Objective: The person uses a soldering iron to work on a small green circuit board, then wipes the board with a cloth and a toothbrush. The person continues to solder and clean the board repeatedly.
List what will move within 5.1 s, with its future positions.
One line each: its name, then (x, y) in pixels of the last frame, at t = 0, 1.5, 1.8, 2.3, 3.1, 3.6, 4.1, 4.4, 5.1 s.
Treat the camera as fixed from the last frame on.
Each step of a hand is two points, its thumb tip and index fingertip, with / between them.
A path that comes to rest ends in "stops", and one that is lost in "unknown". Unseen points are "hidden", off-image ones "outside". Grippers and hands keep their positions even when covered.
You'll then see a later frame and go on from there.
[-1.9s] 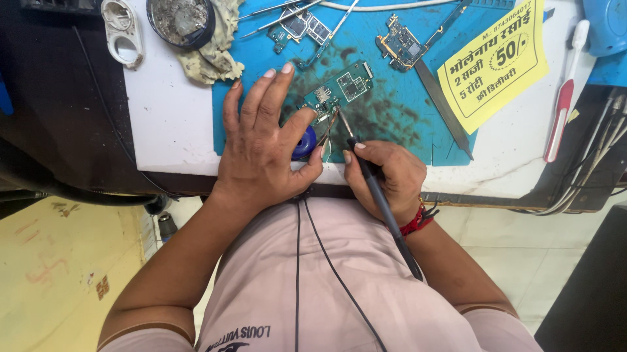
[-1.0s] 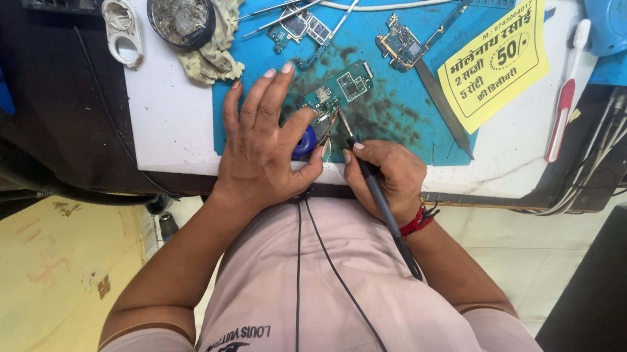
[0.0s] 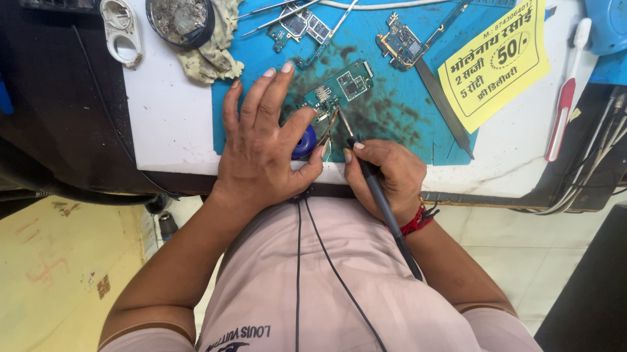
left hand: (319, 147)/(308, 114) (322, 150)/(312, 113) (322, 150)/(312, 113) (322, 150)/(312, 113) (322, 150)/(313, 114) (322, 150)/(313, 114) (317, 147)/(301, 119) (318, 154)/(302, 123) (320, 150)/(314, 126)

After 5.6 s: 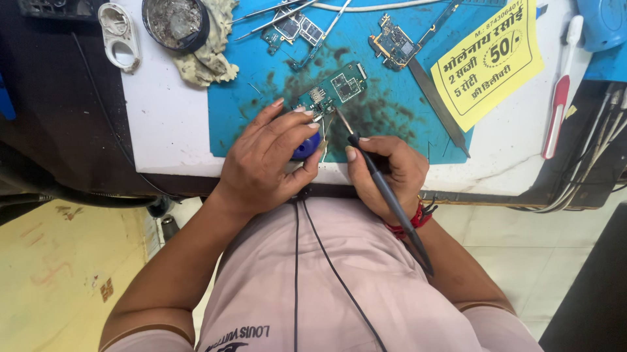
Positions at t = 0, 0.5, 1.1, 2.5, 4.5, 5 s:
black soldering iron: (381, 183) (392, 195) (378, 184) (377, 183) (269, 77) hidden
blue desoldering wick spool: (304, 143) (282, 142) (244, 114) stops
left hand: (316, 150)/(311, 126) (298, 145)/(287, 125) (317, 146)/(310, 129) (317, 144)/(314, 125) (303, 208)/(314, 174) (129, 172)/(88, 159)
right hand: (352, 149)/(365, 143) (362, 160)/(377, 156) (349, 152)/(362, 148) (347, 152)/(361, 146) (208, 46)/(200, 15) unknown

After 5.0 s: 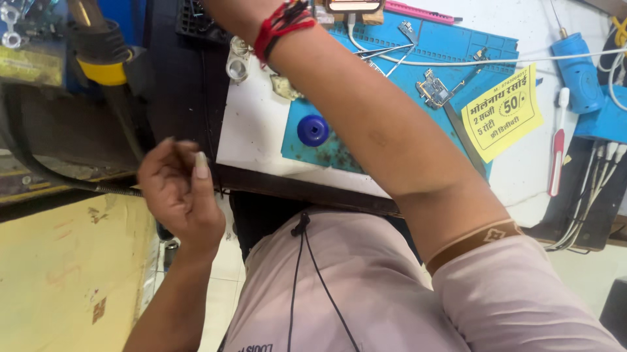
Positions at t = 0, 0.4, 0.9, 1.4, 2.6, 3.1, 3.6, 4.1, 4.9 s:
red and white toothbrush: (559, 142) (559, 142) (556, 138) (507, 153) (399, 156) (430, 174) (416, 157) (422, 149) (417, 155)
left hand: (201, 167)/(175, 149) (288, 204)/(260, 200) (345, 164)/(345, 139) (354, 156)/(351, 133) (363, 160)/(361, 146) (362, 161)/(362, 146) (359, 158)/(357, 145) stops

